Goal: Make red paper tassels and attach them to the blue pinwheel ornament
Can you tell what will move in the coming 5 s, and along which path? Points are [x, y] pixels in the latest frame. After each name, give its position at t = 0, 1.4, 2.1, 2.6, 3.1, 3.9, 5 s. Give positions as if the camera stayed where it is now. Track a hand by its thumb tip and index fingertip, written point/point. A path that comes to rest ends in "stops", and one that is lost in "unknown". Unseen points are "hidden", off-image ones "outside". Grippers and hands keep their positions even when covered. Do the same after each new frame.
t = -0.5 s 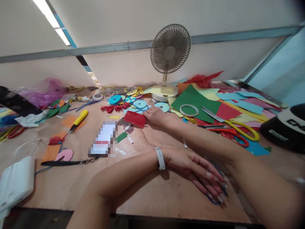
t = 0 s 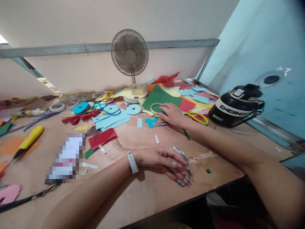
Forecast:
yellow-handled scissors: [194, 116] [223, 126] [224, 131] stops
green and red paper sheets: [162, 99] [172, 99] [157, 85] [142, 76] [142, 69] [164, 107] hidden
teal and yellow paper sheets: hidden hidden [175, 110] [162, 105] [169, 86] [193, 26] [155, 131]
orange paper sheet: [151, 88] [151, 88] [151, 88] [164, 102] [177, 84] [221, 24] [156, 114]
light green paper sheet: hidden hidden hidden hidden hidden [192, 66] [181, 102]
left hand: [179, 167]/[186, 167] [183, 124]/[183, 112] [146, 95]/[145, 99] [132, 85]/[132, 85] [124, 81]/[127, 87] [167, 124]/[172, 121] [153, 143]/[145, 126]
right hand: [160, 113]/[159, 110] [211, 124]/[210, 122] [189, 113]/[186, 106] [179, 103]/[174, 101] unknown

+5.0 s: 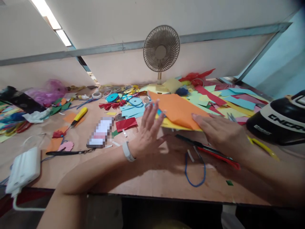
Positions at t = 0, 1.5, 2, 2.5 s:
orange utility knife: [211, 152] [213, 123] [215, 124] [218, 126]
teal and yellow paper sheets: [174, 123] hidden [155, 100] [163, 93]
orange paper sheet: [177, 109] hidden [170, 60] [154, 49]
right hand: [204, 128]/[191, 114] [177, 118]/[173, 116] [188, 105]/[185, 105] [199, 96]/[199, 90]

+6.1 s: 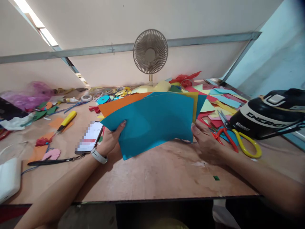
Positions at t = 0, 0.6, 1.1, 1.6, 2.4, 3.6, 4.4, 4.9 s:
teal and yellow paper sheets: [150, 121] [151, 123] [159, 119] [162, 117] [185, 86] [173, 106] [158, 110] [158, 110]
orange paper sheet: [122, 103] [121, 104] [133, 92] [154, 131] [162, 95] [160, 110] [157, 109] [157, 107]
right hand: [190, 127]/[181, 119] [184, 126]/[190, 104] [189, 115]/[184, 109] [177, 142]/[165, 139] [174, 134]/[164, 128] [174, 128]/[170, 124] [174, 129]/[171, 125] [177, 124]/[172, 123]

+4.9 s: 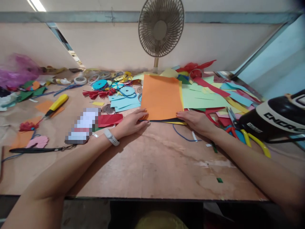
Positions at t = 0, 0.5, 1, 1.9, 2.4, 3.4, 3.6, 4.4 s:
orange paper sheet: [162, 97] [162, 95] [160, 98] [162, 150] [160, 160] [156, 139] [160, 145] [166, 162]
left hand: [149, 123]/[150, 115] [146, 113]/[147, 114] [145, 111]/[143, 115] [142, 181]/[156, 182] [140, 193]/[147, 197] [150, 171]/[163, 159] [144, 163]/[159, 159] [142, 196]/[148, 194]
right hand: [181, 118]/[175, 117] [181, 112]/[180, 116] [183, 110]/[185, 116] [192, 177]/[168, 152] [165, 136]/[165, 117] [189, 164]/[180, 164] [197, 178]/[188, 179] [168, 147]/[160, 130]

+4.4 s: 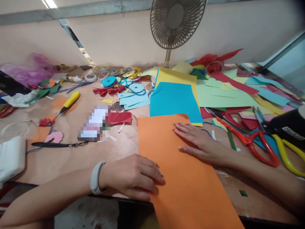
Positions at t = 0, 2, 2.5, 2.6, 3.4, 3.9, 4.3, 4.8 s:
orange paper sheet: [181, 169] [172, 139] [173, 148] [171, 148] [169, 145] stops
left hand: [153, 201]/[159, 200] [149, 143]/[149, 148] [152, 149]/[147, 159] [152, 147]/[150, 151] [145, 145]/[148, 140] [144, 145]/[149, 140] [144, 144]/[148, 139] [143, 143]/[145, 139]

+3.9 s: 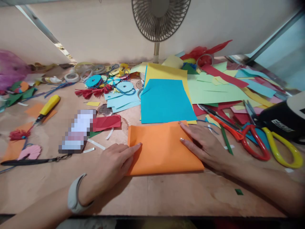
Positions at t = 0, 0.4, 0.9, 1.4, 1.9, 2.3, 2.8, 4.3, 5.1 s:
left hand: [136, 153]/[141, 146] [136, 152]/[141, 144] [135, 150]/[137, 145] [135, 149]/[137, 142] [133, 150]/[137, 143] [131, 151]/[138, 141] [131, 154]/[141, 144] [129, 158]/[141, 149] [136, 151]/[141, 149]
right hand: [183, 139]/[177, 123] [185, 132]/[182, 132] [185, 132]/[184, 124] [185, 131]/[183, 123] [185, 133]/[183, 123] [185, 133]/[184, 123] [185, 133]/[183, 123] stops

